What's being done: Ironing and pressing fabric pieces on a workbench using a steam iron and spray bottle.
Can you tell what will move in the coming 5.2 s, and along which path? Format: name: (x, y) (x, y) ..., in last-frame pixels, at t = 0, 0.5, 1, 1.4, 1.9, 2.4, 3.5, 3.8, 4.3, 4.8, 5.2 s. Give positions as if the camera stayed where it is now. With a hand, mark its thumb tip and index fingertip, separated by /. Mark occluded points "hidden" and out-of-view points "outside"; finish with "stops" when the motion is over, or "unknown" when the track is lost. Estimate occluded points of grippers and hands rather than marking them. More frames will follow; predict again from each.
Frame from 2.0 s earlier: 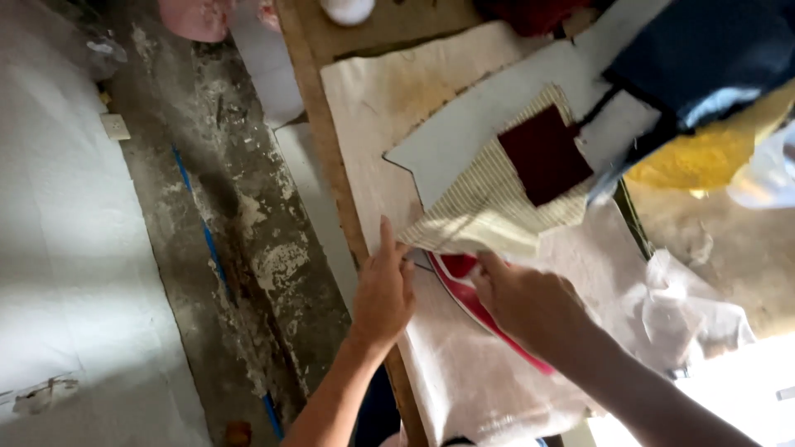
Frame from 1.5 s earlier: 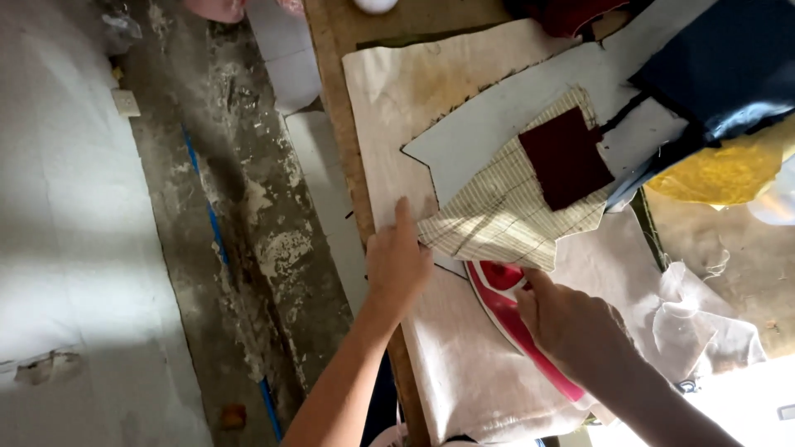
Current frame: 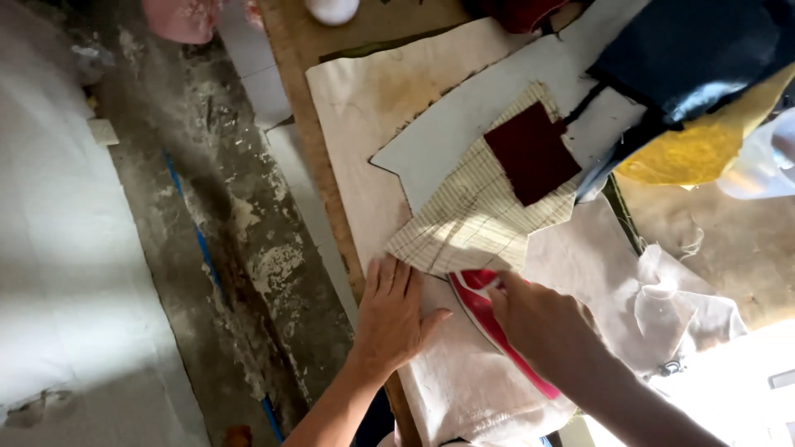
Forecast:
red and white steam iron: (503, 325) (470, 298) (474, 301) (519, 332) (502, 311) (479, 288) (508, 315) (483, 298) (488, 297) (470, 285) (450, 268)
left hand: (451, 312)/(420, 260) (407, 267)/(381, 225) (400, 230)/(398, 238) (446, 289)/(440, 259) (416, 220)/(407, 230) (394, 223)/(394, 221) (407, 240)/(392, 257) (403, 238)/(392, 248) (400, 233)/(393, 241) (379, 240)/(371, 241) (344, 307)/(313, 290)
right hand: (495, 290)/(503, 299) (458, 268)/(469, 272) (454, 272)/(461, 274) (512, 294)/(518, 295) (501, 286)/(506, 282) (472, 263)/(472, 259) (505, 289)/(506, 281) (476, 269)/(482, 270) (482, 276)/(488, 268) (463, 262)/(474, 266) (432, 263)/(446, 263)

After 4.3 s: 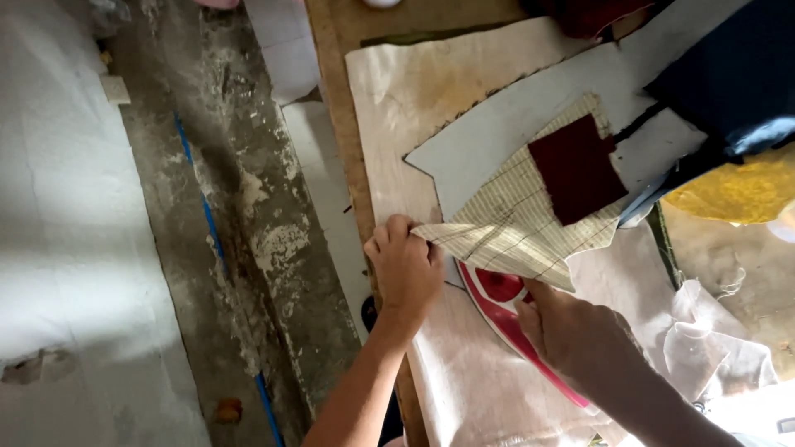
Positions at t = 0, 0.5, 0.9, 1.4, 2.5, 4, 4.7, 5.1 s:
red and white steam iron: (524, 328) (506, 313) (491, 295) (548, 355) (539, 339) (503, 299) (540, 342) (552, 358)
left hand: (431, 244)/(423, 252) (411, 252)/(401, 250) (373, 324)/(341, 302) (492, 331)/(461, 268) (455, 287)/(448, 257) (431, 320)/(399, 283) (483, 331)/(455, 266) (475, 328)/(441, 264)
right hand: (521, 305)/(526, 295) (502, 289)/(511, 291) (471, 288)/(485, 288) (548, 321)/(550, 324) (539, 309)/(537, 302) (476, 291)/(485, 277) (533, 312)/(538, 312) (550, 326)/(547, 317)

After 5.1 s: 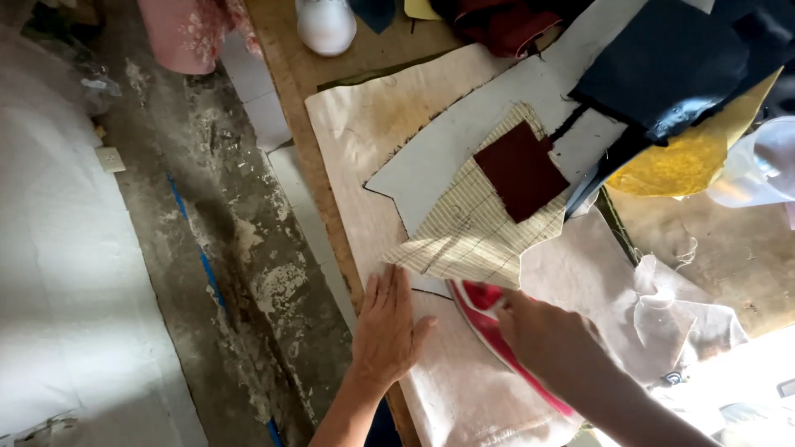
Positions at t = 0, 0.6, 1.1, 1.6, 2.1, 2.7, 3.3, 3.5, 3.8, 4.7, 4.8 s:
red and white steam iron: (512, 340) (463, 301) (514, 347) (539, 380) (511, 336) (497, 316) (473, 309) (484, 319) (481, 322) (436, 330) (436, 331)
left hand: (437, 322)/(403, 269) (389, 342)/(352, 283) (457, 341)/(422, 280) (447, 327)/(416, 279) (412, 266)/(381, 249) (402, 259)/(391, 265) (372, 272)/(368, 279) (387, 280)/(383, 276) (391, 264)/(381, 241) (410, 178)/(390, 178) (412, 177)/(394, 176)
right hand: (504, 310)/(505, 304) (431, 293)/(442, 285) (491, 320)/(500, 307) (530, 349)/(535, 334) (502, 306)/(510, 297) (488, 284)/(481, 282) (444, 286)/(460, 286) (472, 287)/(469, 285) (465, 294)/(465, 286) (415, 299)/(423, 281) (416, 303)/(429, 287)

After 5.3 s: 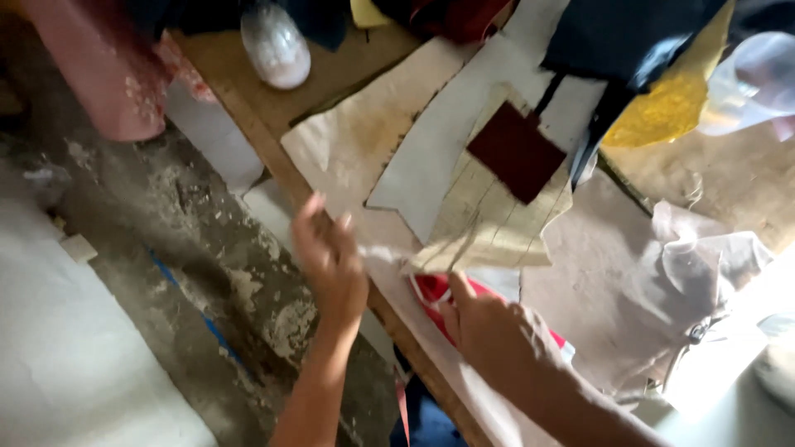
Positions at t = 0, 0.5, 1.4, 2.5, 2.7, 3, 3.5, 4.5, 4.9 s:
red and white steam iron: (484, 323) (554, 357) (570, 332) (511, 311) (494, 305) (543, 326) (637, 345) (665, 310) (665, 310)
black garment panel with grey and checked interfacing: (475, 180) (475, 180) (475, 180) (475, 180) (475, 180) (475, 180) (475, 180) (508, 143) (513, 110)
left hand: (343, 224)/(322, 204) (503, 355)/(476, 296) (441, 292)/(414, 287) (392, 329)/(368, 326) (408, 343)/(403, 339) (501, 335)/(458, 284) (424, 309)/(410, 286) (462, 171)/(454, 164) (438, 112)/(434, 49)
right hand: (447, 306)/(449, 286) (534, 324)/(537, 308) (548, 305)/(556, 306) (486, 314)/(486, 297) (461, 310)/(470, 290) (516, 295)/(521, 287) (629, 307)/(628, 300) (444, 305)/(500, 224) (590, 211)/(575, 170)

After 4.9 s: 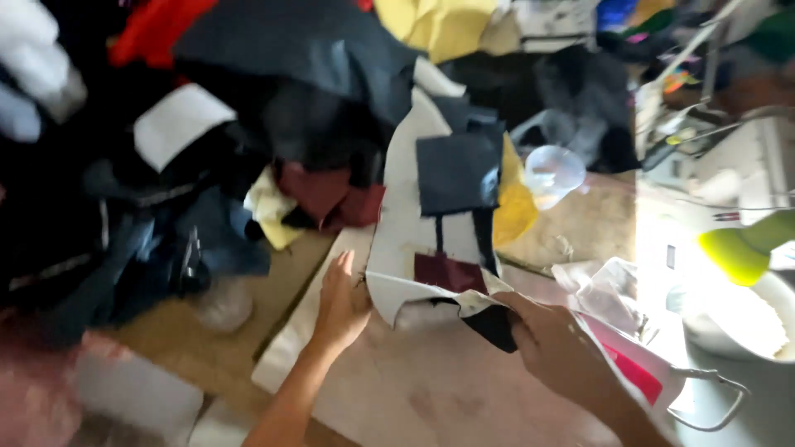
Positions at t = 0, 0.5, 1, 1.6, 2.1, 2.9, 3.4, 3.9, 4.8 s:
red and white steam iron: (621, 363) (621, 363) (621, 363) (621, 363) (621, 363) (621, 363) (592, 393) (588, 367) (586, 377)
black garment panel with grey and checked interfacing: (429, 267) (479, 280) (433, 292) (432, 301) (431, 314) (409, 322) stops
left hand: (378, 294)/(353, 252) (432, 153)/(443, 151) (473, 320)/(464, 308) (413, 382)/(393, 362) (410, 353)/(399, 366) (374, 350)/(359, 335) (441, 329)/(440, 312) outside/(496, 393) (503, 403)/(489, 347)
right hand: (522, 326)/(495, 300) (555, 329)/(548, 319) outside (531, 380)/(528, 361) (474, 414)/(476, 362) (456, 381)/(461, 333) (603, 377)/(607, 382) (597, 354)/(619, 358) (611, 366)/(597, 356)

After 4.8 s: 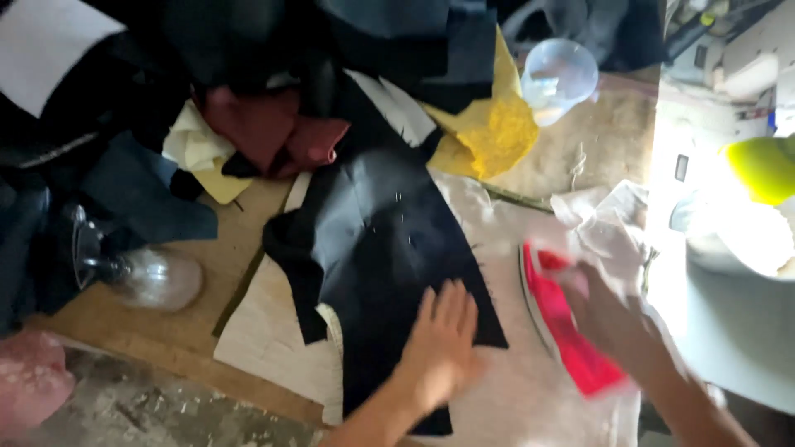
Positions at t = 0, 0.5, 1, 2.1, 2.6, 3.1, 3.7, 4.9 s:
red and white steam iron: (578, 320) (485, 320) (463, 279) (526, 368) (574, 366) (586, 367) (562, 353) (453, 253)
clear spray bottle with black nozzle: (149, 276) (149, 276) (149, 276) (240, 377) (327, 394) (424, 406) (421, 364) hidden
left hand: (488, 357)/(472, 299) (452, 411)/(455, 399) (179, 275)/(37, 299) (147, 324)/(158, 342) (341, 403)/(328, 347) (441, 427)/(440, 420) (443, 327)/(441, 326) unknown
right hand: (606, 306)/(591, 295) (473, 305)/(481, 267) (450, 258)/(461, 225) (541, 380)/(516, 348) (570, 360)/(572, 318) (583, 359)/(581, 321) (562, 343)/(552, 313) (439, 236)/(441, 207)

